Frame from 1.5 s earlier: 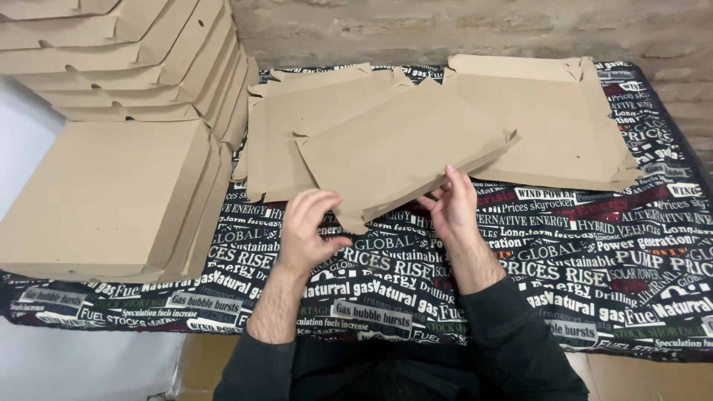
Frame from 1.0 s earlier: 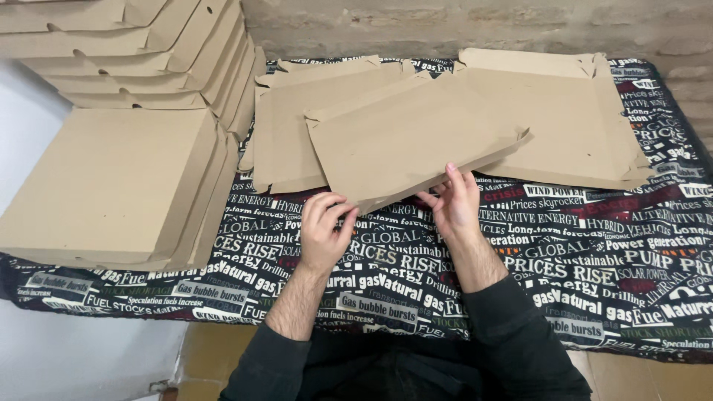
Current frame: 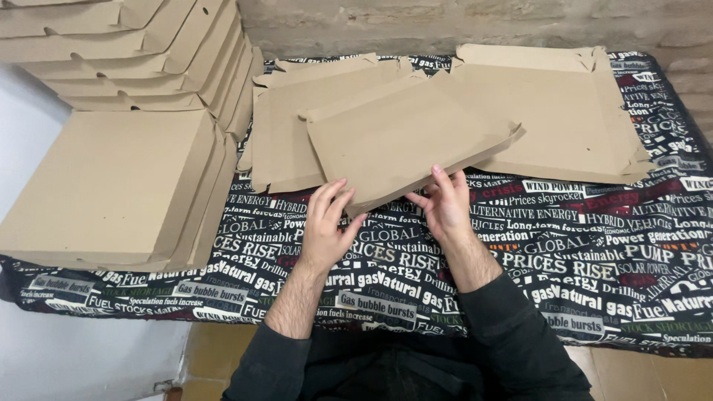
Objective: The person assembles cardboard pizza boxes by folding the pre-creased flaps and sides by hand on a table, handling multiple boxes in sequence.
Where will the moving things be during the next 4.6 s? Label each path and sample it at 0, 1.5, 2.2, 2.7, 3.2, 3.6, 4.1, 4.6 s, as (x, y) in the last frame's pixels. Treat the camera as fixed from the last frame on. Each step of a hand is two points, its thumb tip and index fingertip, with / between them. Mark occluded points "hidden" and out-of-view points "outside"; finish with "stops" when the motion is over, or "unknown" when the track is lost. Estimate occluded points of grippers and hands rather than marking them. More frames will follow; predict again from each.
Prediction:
cardboard pizza box base: (403, 137) (422, 135) (420, 129) (423, 134) (391, 169) (405, 143) (416, 136) (401, 148)
left hand: (363, 212)/(356, 193) (377, 220)/(372, 217) (385, 215)/(387, 212) (382, 213)/(379, 204) (283, 207)/(283, 202) (337, 200)/(329, 174) (377, 218)/(374, 213) (318, 200)/(328, 203)
right hand: (438, 167)/(441, 160) (459, 160)/(464, 156) (451, 163)/(457, 157) (464, 161)/(457, 154) (499, 153)/(461, 149) (463, 160)/(462, 158) (452, 162)/(462, 151) (526, 157)/(475, 141)

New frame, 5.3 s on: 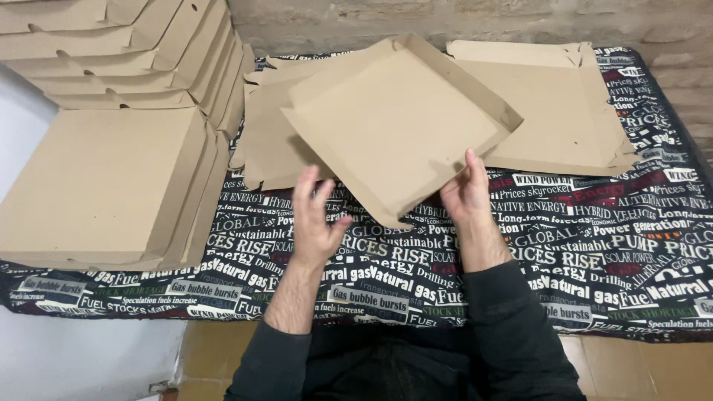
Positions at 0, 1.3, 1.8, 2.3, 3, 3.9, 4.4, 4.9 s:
cardboard pizza box base: (401, 126) (398, 122) (323, 126) (328, 133) stops
cardboard pizza box lid: (535, 108) (535, 108) (535, 108) (535, 108) (531, 112) (562, 137) stops
left hand: (345, 218)/(323, 174) (353, 198)/(353, 190) (262, 189)/(258, 168) (463, 167)/(469, 154) (477, 175)/(473, 170) (495, 194)/(500, 174) (475, 182)/(473, 177) (487, 185)/(486, 169)
right hand: (467, 146)/(459, 145) (454, 154)/(448, 142) (407, 168)/(402, 168) (485, 173)/(482, 170) (558, 201)/(552, 200) (585, 166)/(579, 170) (583, 170)/(573, 174) (579, 170)/(569, 172)

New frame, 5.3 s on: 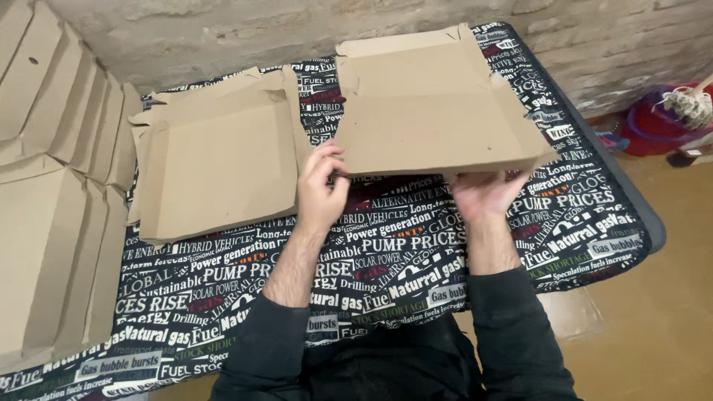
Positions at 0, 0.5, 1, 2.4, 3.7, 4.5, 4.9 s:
cardboard pizza box lid: (435, 128) (417, 152) (411, 136) (427, 123) (431, 158) (442, 118) (447, 123)
left hand: (342, 176)/(347, 173) (282, 168)/(291, 169) (293, 157)/(297, 143) (398, 199)/(396, 197) (325, 186)/(327, 187) (397, 204)/(394, 191) (390, 198)/(386, 197)
right hand: (539, 167)/(488, 143) (518, 156)/(480, 143) (497, 138)/(469, 132) (475, 156)/(471, 157) (539, 156)/(496, 138) (484, 152)/(488, 145) (491, 151)/(492, 151)

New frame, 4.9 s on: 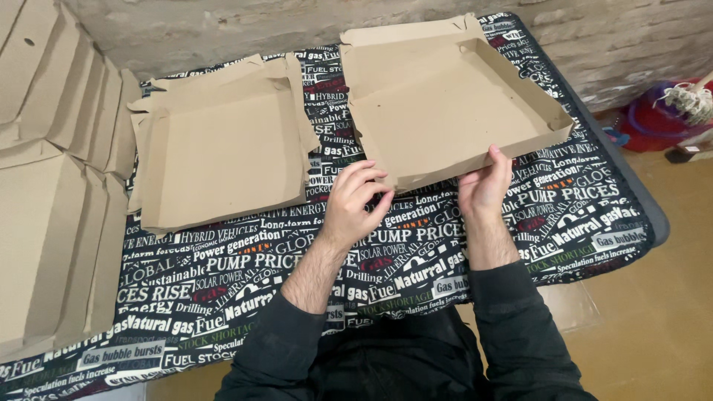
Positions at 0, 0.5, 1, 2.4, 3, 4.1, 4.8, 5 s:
cardboard pizza box lid: (452, 116) (453, 112) (446, 107) (389, 141) (441, 119) (438, 125) (437, 125) (446, 111)
left hand: (394, 191)/(390, 190) (390, 186)/(387, 187) (399, 194)/(395, 193) (282, 185)/(289, 188) (412, 214)/(402, 190) (411, 199)/(406, 198) (395, 207)/(386, 194) (301, 205)/(291, 195)
right hand: (495, 145)/(497, 145) (494, 146)/(497, 142) (485, 151)/(490, 144) (477, 146)/(451, 150) (480, 155)/(486, 146) (475, 148)/(476, 151) (478, 150)/(480, 157) (492, 149)/(491, 152)

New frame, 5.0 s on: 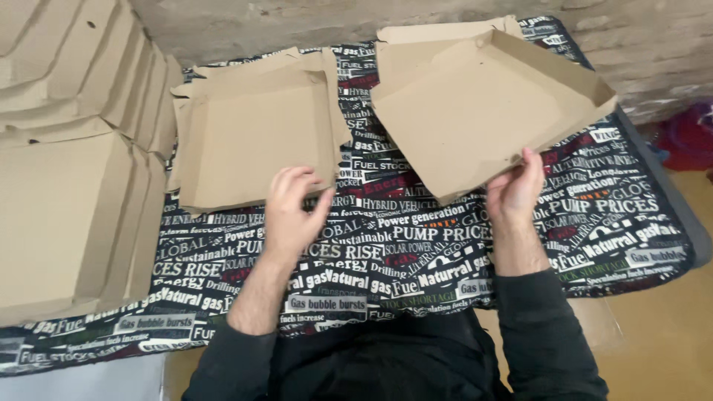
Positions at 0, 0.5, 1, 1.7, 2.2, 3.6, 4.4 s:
cardboard pizza box lid: (481, 111) (435, 42) (336, 50) (211, 82) (220, 96) (251, 132) (262, 135)
left hand: (333, 195)/(324, 184) (223, 211)/(204, 195) (230, 214)/(215, 208) (229, 215)/(216, 211) (229, 214)/(215, 211) (226, 214)/(183, 186) (233, 217)/(210, 187)
right hand: (526, 152)/(525, 156) (465, 56)/(475, 31) (362, 30)/(363, 2) (250, 105)/(232, 75) (256, 123)/(236, 100) (272, 195)/(249, 178) (338, 193)/(324, 140)

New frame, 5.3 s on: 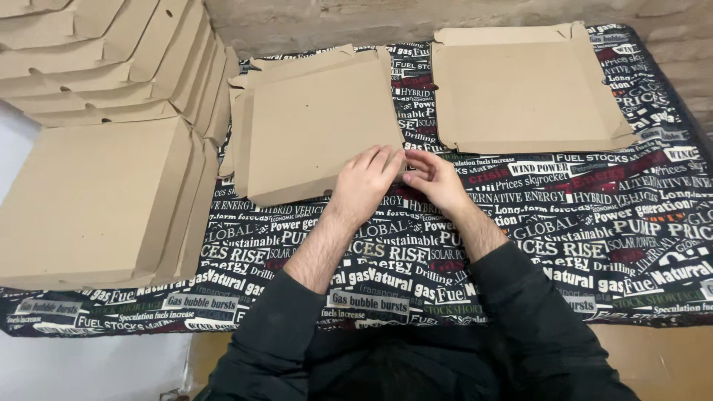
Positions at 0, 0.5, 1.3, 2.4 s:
cardboard pizza box lid: (320, 126) (321, 126) (325, 127) (300, 121)
left hand: (392, 170)/(402, 154) (394, 162)/(401, 148) (396, 172)/(404, 162) (355, 177)/(361, 168)
right hand: (403, 179)/(409, 144) (401, 176)/(403, 163) (405, 159)/(405, 155) (394, 180)/(393, 164)

